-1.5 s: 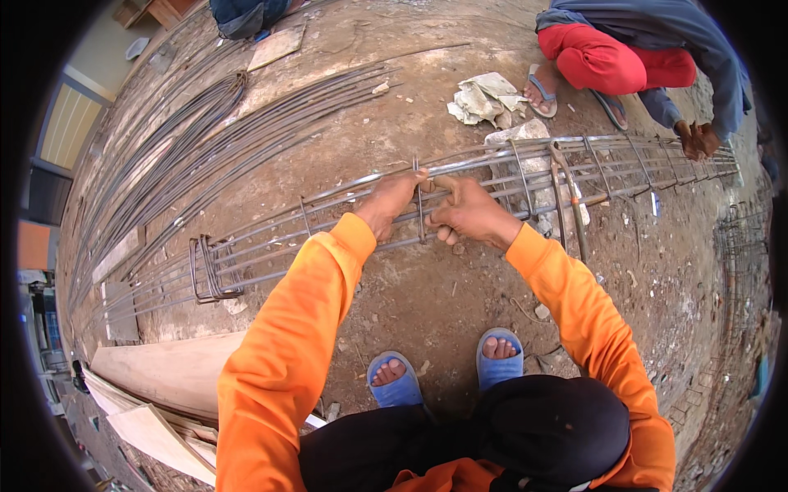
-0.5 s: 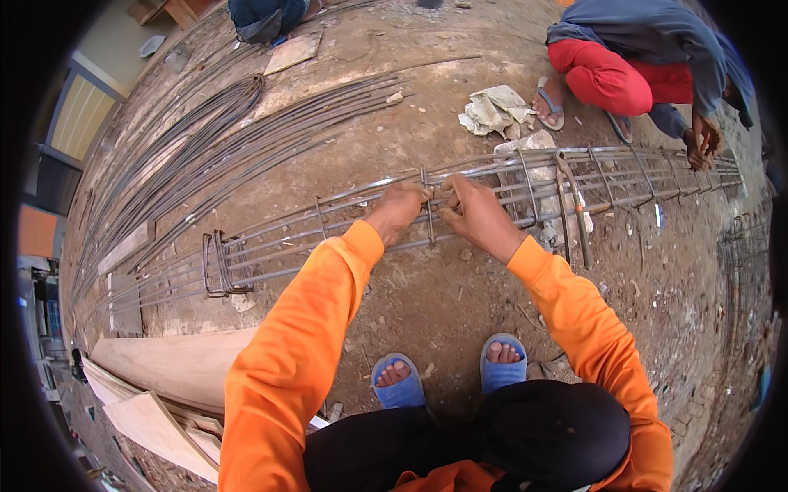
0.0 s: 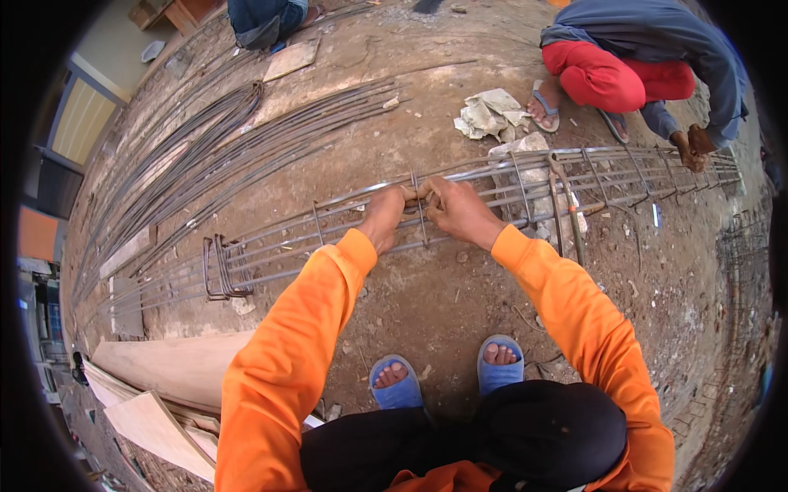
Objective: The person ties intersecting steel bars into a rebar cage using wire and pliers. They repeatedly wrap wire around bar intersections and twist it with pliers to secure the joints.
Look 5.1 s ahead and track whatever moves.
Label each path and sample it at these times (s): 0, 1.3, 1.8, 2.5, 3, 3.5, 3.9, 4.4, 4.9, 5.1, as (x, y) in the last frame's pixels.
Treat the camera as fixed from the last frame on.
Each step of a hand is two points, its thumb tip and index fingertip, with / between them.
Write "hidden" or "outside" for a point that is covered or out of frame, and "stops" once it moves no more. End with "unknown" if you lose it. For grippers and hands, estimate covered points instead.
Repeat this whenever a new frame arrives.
thin tie wire: (419, 196) (426, 201) (427, 200) (420, 203) (412, 205) (414, 209) (416, 208) (418, 207) (430, 210) (433, 209)
left hand: (413, 188)/(423, 193) (419, 204)/(424, 200) (425, 205)/(428, 201) (419, 221)/(423, 206) (409, 208)/(404, 217) (408, 199)/(406, 208) (410, 200)/(405, 207) (417, 203)/(412, 204) (421, 195)/(411, 200) (422, 195)/(412, 200)
right hand: (432, 208)/(428, 193) (437, 212)/(436, 198) (437, 212)/(431, 195) (427, 210)/(427, 204) (418, 211)/(433, 204) (417, 214)/(431, 202) (416, 216)/(429, 201) (421, 221)/(430, 204) (438, 226)/(449, 220) (440, 226)/(444, 217)

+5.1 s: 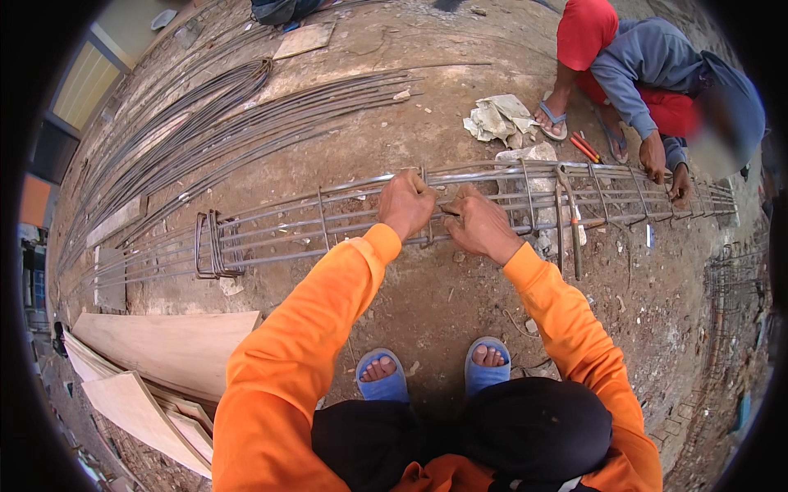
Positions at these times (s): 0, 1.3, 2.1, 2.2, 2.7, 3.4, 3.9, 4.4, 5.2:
left hand: (429, 191)/(418, 194) (434, 193)/(427, 195) (436, 196)/(430, 194) (435, 199)/(430, 196) (432, 197)/(428, 195) (430, 193)/(425, 192) (423, 213)/(433, 199) (428, 204)/(423, 186) (434, 190)/(433, 206)
right hand: (444, 224)/(448, 215) (441, 212)/(447, 220) (443, 210)/(452, 210) (442, 211)/(452, 211) (445, 212)/(449, 209) (444, 209)/(447, 202) (454, 216)/(449, 209) (454, 217)/(449, 210) (442, 194)/(441, 185)

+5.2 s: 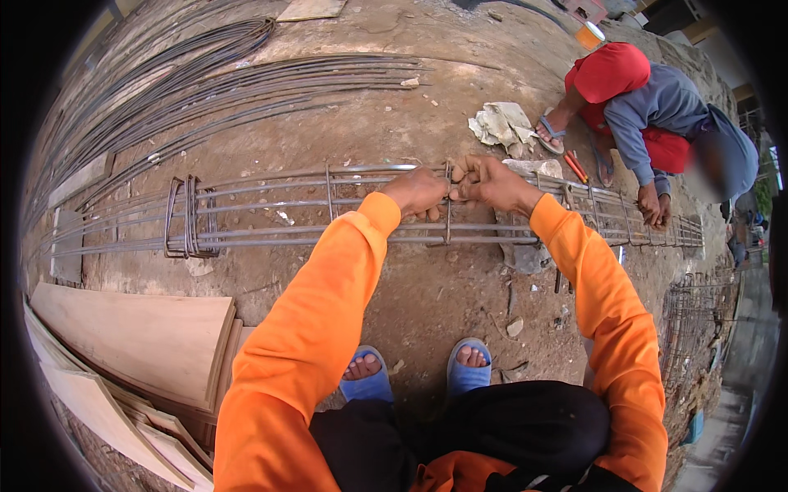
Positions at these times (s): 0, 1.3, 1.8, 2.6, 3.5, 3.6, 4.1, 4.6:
long steel pliers with orange band: (568, 200) (568, 200) (583, 230) (498, 171) (493, 205) (490, 233) (500, 207) (487, 246)
left hand: (448, 188)/(441, 204) (444, 190)/(435, 203) (436, 208)/(436, 186) (446, 200)/(456, 162) (448, 200)/(454, 161) (446, 200)/(453, 161) stops
right hand: (456, 194)/(455, 184) (480, 214)/(481, 186) (571, 250)/(569, 234) (535, 190)/(505, 154) (526, 244)/(537, 227) (512, 265)/(526, 246) (522, 217)/(536, 216) (498, 264)/(501, 274)

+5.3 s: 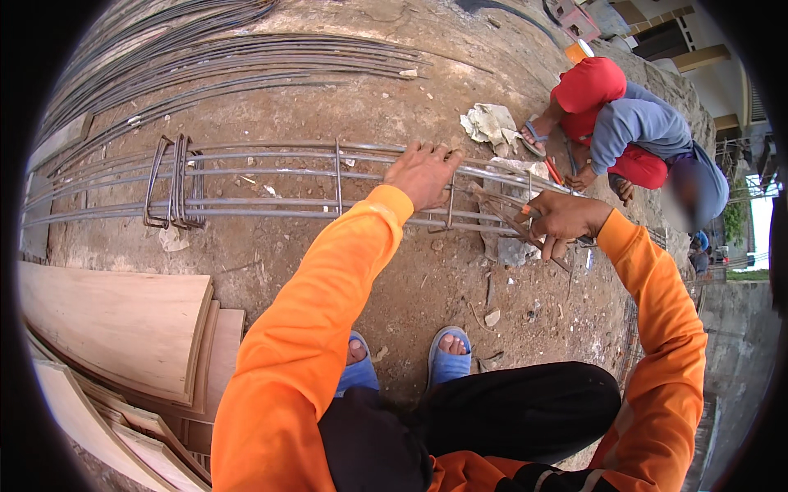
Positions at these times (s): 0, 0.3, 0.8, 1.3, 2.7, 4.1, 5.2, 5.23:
long steel pliers with orange band: (512, 214) (511, 216) (495, 183) (490, 164) (495, 187) (486, 160) (508, 251) (510, 251)
left hand: (440, 192)/(455, 153) (441, 185)/(456, 154) (436, 190)/(431, 187) (440, 193)/(435, 190) (450, 161)/(442, 155) (453, 158)/(446, 158) (450, 200)/(435, 183) (451, 199)/(435, 183)
right hand: (534, 237)/(527, 234) (547, 239)/(531, 229) (539, 203)/(519, 165) (509, 148)/(512, 127) (530, 202)/(511, 163) (510, 145)/(489, 128) (499, 272)/(501, 275) (496, 271)/(500, 275)

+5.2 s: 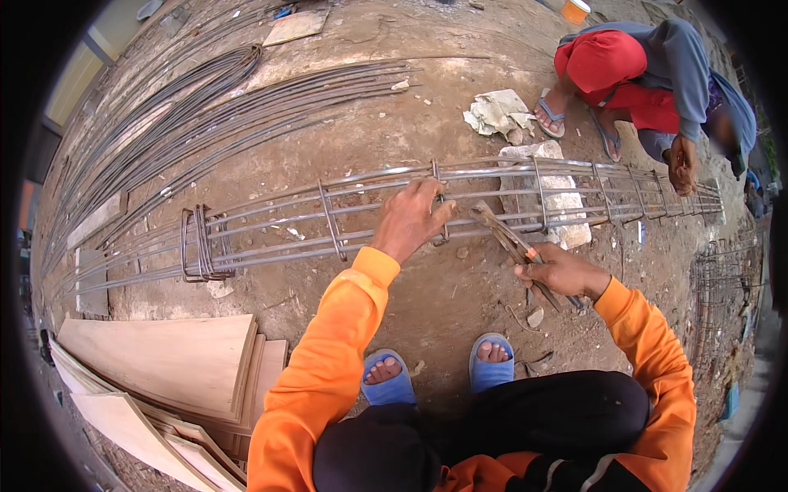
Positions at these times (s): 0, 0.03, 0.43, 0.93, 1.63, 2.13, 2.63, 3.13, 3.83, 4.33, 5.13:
long steel pliers with orange band: (516, 247) (518, 247) (538, 218) (481, 204) (482, 207) (479, 210) (496, 213) (488, 206) (484, 287) (497, 294) (488, 299)
thin tie wire: (443, 197) (444, 197) (428, 177) (433, 192) (439, 189) (439, 191) (441, 193) (437, 191) hidden hidden hidden
left hand: (450, 204)/(433, 189) (451, 202)/(433, 189) (447, 181)/(428, 181) (428, 201)/(420, 191) (431, 198)/(429, 188) (432, 198)/(430, 188) (433, 197)/(432, 188) (431, 198)/(429, 187) (431, 198)/(436, 183) (365, 191)/(358, 186) (320, 220)/(309, 218)
right hand: (516, 270)/(523, 271) (514, 269)/(522, 272) (527, 236)/(529, 243) (505, 243)/(489, 189) (509, 247)/(493, 195) (508, 245)/(495, 190) (509, 254)/(500, 199) (508, 246)/(497, 189) (501, 310)/(485, 265) (506, 318)/(502, 285) (494, 327)/(497, 297)

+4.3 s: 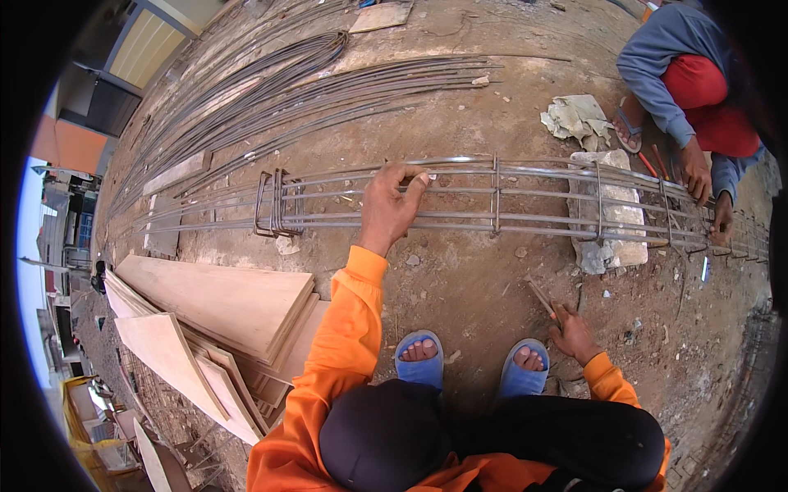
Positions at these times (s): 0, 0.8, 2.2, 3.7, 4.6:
left hand: (424, 182)/(419, 176) (381, 204)/(372, 201) (376, 367)/(384, 361) (464, 299)/(457, 292) (370, 281)/(367, 276)
right hand: (550, 332)/(553, 298) (537, 340)/(547, 309) (642, 233)/(646, 235) (539, 314)/(543, 318) (533, 332)/(533, 323)

